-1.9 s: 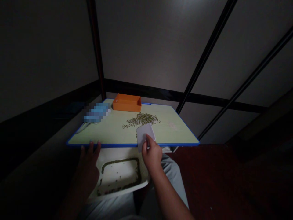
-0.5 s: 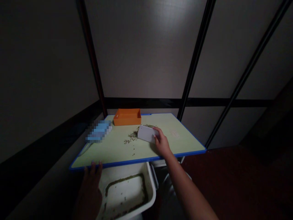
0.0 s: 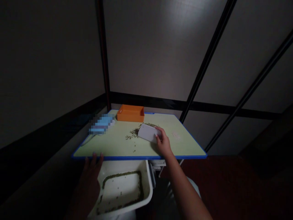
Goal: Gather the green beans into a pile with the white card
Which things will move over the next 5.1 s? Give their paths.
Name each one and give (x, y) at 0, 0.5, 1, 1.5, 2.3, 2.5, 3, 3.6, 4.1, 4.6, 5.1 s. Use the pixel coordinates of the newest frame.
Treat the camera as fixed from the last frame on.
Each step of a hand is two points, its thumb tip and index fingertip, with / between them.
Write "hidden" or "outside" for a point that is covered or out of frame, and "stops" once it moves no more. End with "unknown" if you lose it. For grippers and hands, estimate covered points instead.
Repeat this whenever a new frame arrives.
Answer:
white card: (149, 133) (148, 133) (148, 134) (147, 134) (145, 137) (145, 138) (144, 141) (144, 142) (143, 146) stops
green beans: (136, 131) (135, 131) (147, 125) (148, 125) (148, 126) (148, 127) (149, 128) (150, 128) (152, 129) (154, 129) (154, 130)
left hand: (92, 179)/(101, 157) (92, 180)/(101, 157) (92, 178)/(102, 156) (97, 175)/(102, 156) (100, 173)/(103, 157) stops
right hand: (156, 136)/(154, 128) (155, 136)/(152, 129) (156, 137)/(153, 129) (154, 137)/(152, 128) (152, 138)/(150, 128) (152, 139)/(149, 130) (151, 141)/(148, 132) (150, 141)/(147, 133) (148, 145)/(145, 136) (148, 146)/(145, 137) (147, 148)/(144, 137)

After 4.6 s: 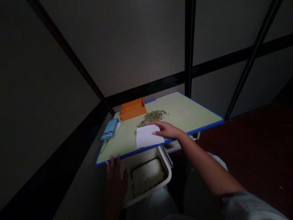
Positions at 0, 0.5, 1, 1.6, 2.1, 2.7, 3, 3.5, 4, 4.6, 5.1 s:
white card: (149, 136) (149, 136) (149, 137) (150, 131) (153, 125) (152, 126) (151, 127) (150, 128) (153, 126) stops
right hand: (154, 134)/(149, 126) (154, 136)/(148, 127) (154, 137)/(149, 128) (155, 130)/(151, 121) (158, 125)/(155, 116) (156, 127)/(154, 117) (155, 128)/(153, 117) (154, 128)/(154, 118) (156, 126)/(156, 116) stops

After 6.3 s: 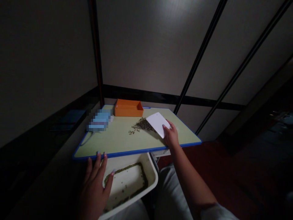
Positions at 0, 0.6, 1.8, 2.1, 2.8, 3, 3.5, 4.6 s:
white card: (158, 124) (150, 132) stops
right hand: (163, 126)/(166, 121) (154, 131)/(157, 125) (152, 134)/(150, 129) stops

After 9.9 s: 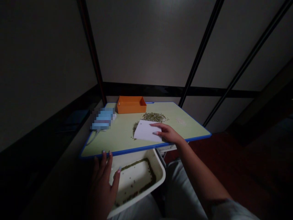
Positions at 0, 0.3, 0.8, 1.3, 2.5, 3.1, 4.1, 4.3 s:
white card: (148, 131) (148, 132) (148, 133) (149, 134) (150, 134) (147, 130) (136, 133) (137, 133)
right hand: (154, 134)/(150, 126) (154, 135)/(150, 127) (155, 137)/(150, 130) (155, 138)/(151, 131) (157, 138)/(152, 131) (153, 133)/(149, 126) (142, 131)/(137, 121) (143, 132)/(137, 122)

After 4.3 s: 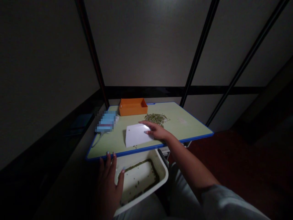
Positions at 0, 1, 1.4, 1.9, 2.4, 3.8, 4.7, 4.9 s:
white card: (139, 134) (142, 138) (142, 138) (143, 130) (148, 119) (149, 123) stops
green beans: (155, 119) (154, 119) (154, 119) (162, 117) stops
right hand: (145, 133)/(139, 123) (147, 138)/(142, 127) (148, 138)/(142, 127) (149, 131)/(147, 119) (154, 123)/(156, 115) (155, 122)/(155, 119) stops

